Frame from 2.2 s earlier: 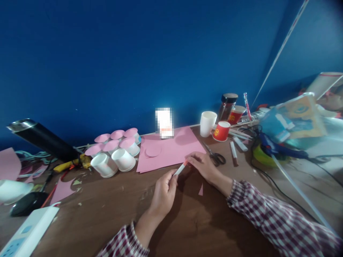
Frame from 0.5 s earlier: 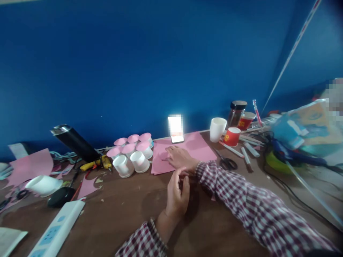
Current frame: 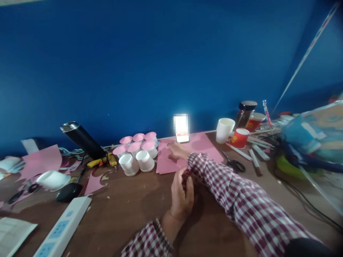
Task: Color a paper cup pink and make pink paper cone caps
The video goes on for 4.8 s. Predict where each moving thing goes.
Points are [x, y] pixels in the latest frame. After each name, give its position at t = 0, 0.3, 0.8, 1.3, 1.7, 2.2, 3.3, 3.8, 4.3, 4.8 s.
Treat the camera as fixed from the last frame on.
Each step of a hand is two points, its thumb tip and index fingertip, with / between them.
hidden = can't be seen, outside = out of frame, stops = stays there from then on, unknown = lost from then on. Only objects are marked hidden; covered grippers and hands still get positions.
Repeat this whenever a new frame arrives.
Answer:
black-handled scissors: [233, 163] [233, 163] [233, 163] [233, 163] [233, 163] [229, 160] [203, 170] [196, 183] stops
pink paper circle: [171, 153] [172, 153] [179, 150] [182, 149] [198, 170] [201, 173] [173, 157] [173, 159] [176, 159] [178, 161]
left hand: [188, 178]/[187, 168] [189, 178]/[187, 168] [189, 177]/[188, 167] [184, 171]/[181, 164] [181, 167]/[186, 167] [195, 174]/[190, 174] [171, 161]/[166, 161] [169, 161]/[166, 163] [175, 164]/[172, 166] [178, 165]/[175, 168]

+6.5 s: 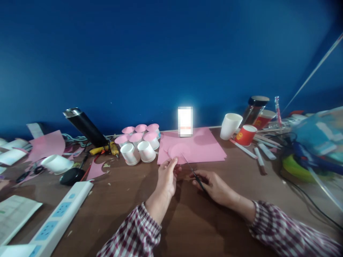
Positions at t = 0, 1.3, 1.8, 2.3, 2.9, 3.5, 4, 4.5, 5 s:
black-handled scissors: [196, 176] [205, 167] [206, 168] [203, 173] [200, 178] [199, 178] [198, 178] [198, 178] [214, 179]
pink paper circle: [180, 153] [196, 159] stops
pink paper circle: hidden [181, 169] [180, 168] [179, 166] [181, 155] [184, 157] [184, 157] [184, 157] [180, 155]
left hand: [179, 157]/[174, 160] [179, 162]/[173, 157] [175, 160]/[175, 159] [172, 154]/[171, 154] [180, 157]/[175, 160] [183, 158]/[179, 162] [183, 158]/[178, 162] [183, 158]/[178, 162] [180, 157]/[175, 162]
right hand: [192, 183]/[189, 180] [206, 166]/[196, 169] [214, 174]/[210, 169] [199, 176]/[194, 173] [196, 185]/[192, 183] [195, 185]/[193, 183] [194, 185]/[192, 184] [194, 185]/[194, 185] [204, 179]/[201, 179]

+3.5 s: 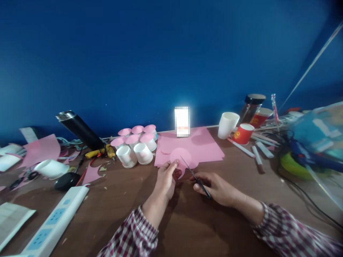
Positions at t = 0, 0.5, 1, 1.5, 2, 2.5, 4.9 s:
black-handled scissors: [196, 179] [196, 180] [196, 179] [212, 180] [207, 163] [209, 162] [197, 177]
pink paper circle: [181, 158] [180, 159] [179, 159] [175, 157] [199, 173] stops
pink paper circle: [181, 173] [181, 173] [181, 173] [181, 173] [179, 170] [177, 162] [182, 157]
left hand: [180, 160]/[176, 163] [179, 160]/[175, 164] [180, 160]/[176, 164] [177, 158]/[172, 163] [176, 165]/[170, 158] [171, 159]/[172, 157] [182, 161]/[178, 164]
right hand: [192, 186]/[191, 184] [191, 187]/[190, 185] [191, 186]/[192, 187] [201, 181]/[199, 180] [206, 166]/[200, 167] [206, 164]/[200, 164] [193, 185]/[192, 183]

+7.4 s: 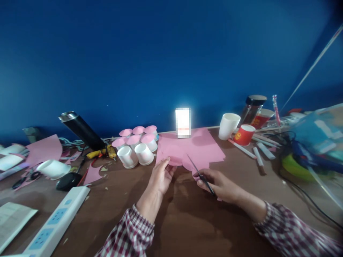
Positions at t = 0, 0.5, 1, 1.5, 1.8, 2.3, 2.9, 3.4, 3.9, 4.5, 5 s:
black-handled scissors: [201, 176] [198, 180] [198, 180] [198, 179] [198, 180] [198, 179] [211, 169] [225, 150] [219, 153] [204, 175] [204, 174]
pink paper circle: [175, 156] [181, 159] [182, 160] [182, 160] [182, 160] [182, 160] [185, 158] [192, 162] stops
pink paper circle: [168, 147] [168, 147] [168, 147] [168, 147] [168, 147] [168, 147] [168, 147] [168, 147] [175, 155] [178, 149] [178, 150]
left hand: [171, 158]/[168, 159] [179, 160]/[176, 163] [180, 162]/[177, 163] [180, 161]/[177, 163] [180, 161]/[177, 164] [179, 161]/[176, 163] [182, 161]/[180, 162] [173, 157]/[173, 151] [170, 152]/[170, 152] [174, 154]/[171, 155] [174, 155]/[172, 156]
right hand: [195, 184]/[194, 180] [195, 187]/[196, 188] [195, 187]/[196, 189] [195, 187]/[195, 188] [195, 186]/[196, 188] [196, 186]/[197, 189] [212, 176]/[204, 177] [225, 148]/[216, 150] [218, 153]/[210, 154] [200, 180]/[198, 180] [201, 181]/[199, 178]

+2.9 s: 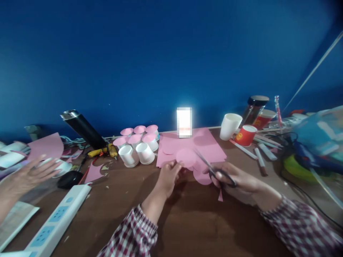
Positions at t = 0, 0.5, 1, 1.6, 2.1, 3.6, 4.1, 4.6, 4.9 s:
black-handled scissors: [213, 169] [227, 150] [220, 153] [205, 175] stops
pink paper circle: [186, 158] [194, 162] [194, 162] [194, 162] [194, 162] hidden hidden hidden hidden
pink paper circle: [170, 148] [170, 148] [176, 154] [179, 149] [179, 149] [186, 154] [184, 152] [188, 154] [189, 154]
left hand: [183, 161]/[181, 162] [174, 157]/[174, 150] [171, 152]/[171, 152] [175, 153]/[172, 155] [176, 154]/[174, 155] [183, 157]/[180, 159] [180, 156]/[177, 157] [185, 158]/[182, 159] [186, 158]/[182, 160]
right hand: [214, 175]/[205, 177] [227, 148]/[217, 150] [219, 153]/[211, 154] [201, 180]/[199, 180] [202, 181]/[200, 178] [202, 182]/[203, 183] [202, 181]/[199, 177] stops

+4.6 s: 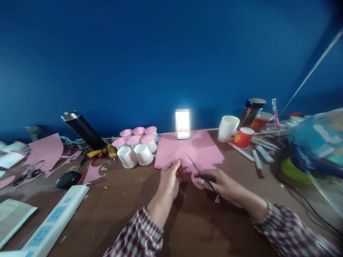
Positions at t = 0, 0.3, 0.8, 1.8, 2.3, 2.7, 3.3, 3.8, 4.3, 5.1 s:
black-handled scissors: [202, 176] [202, 175] [202, 175] [203, 175] [203, 174] [203, 174] [203, 173] [202, 174] [222, 168] [213, 163]
pink paper circle: [185, 156] [186, 156] [184, 155] [189, 157] [190, 159] [190, 159] [190, 159] [190, 159] [191, 157] [198, 165]
left hand: [183, 160]/[179, 161] [183, 159]/[180, 161] [181, 159]/[179, 161] [186, 160]/[183, 164] [189, 162]/[186, 167] [189, 163]/[186, 166] [189, 162]/[187, 166] [188, 162]/[186, 166] [186, 160]/[184, 160] [169, 156]/[166, 154]
right hand: [197, 181]/[194, 180] [197, 180]/[194, 179] [199, 179]/[194, 180] [200, 179]/[196, 181] [199, 178]/[195, 181] [199, 178]/[195, 178] [198, 178]/[196, 179] [198, 179]/[195, 180] [230, 173]/[215, 176] [216, 163]/[206, 168]

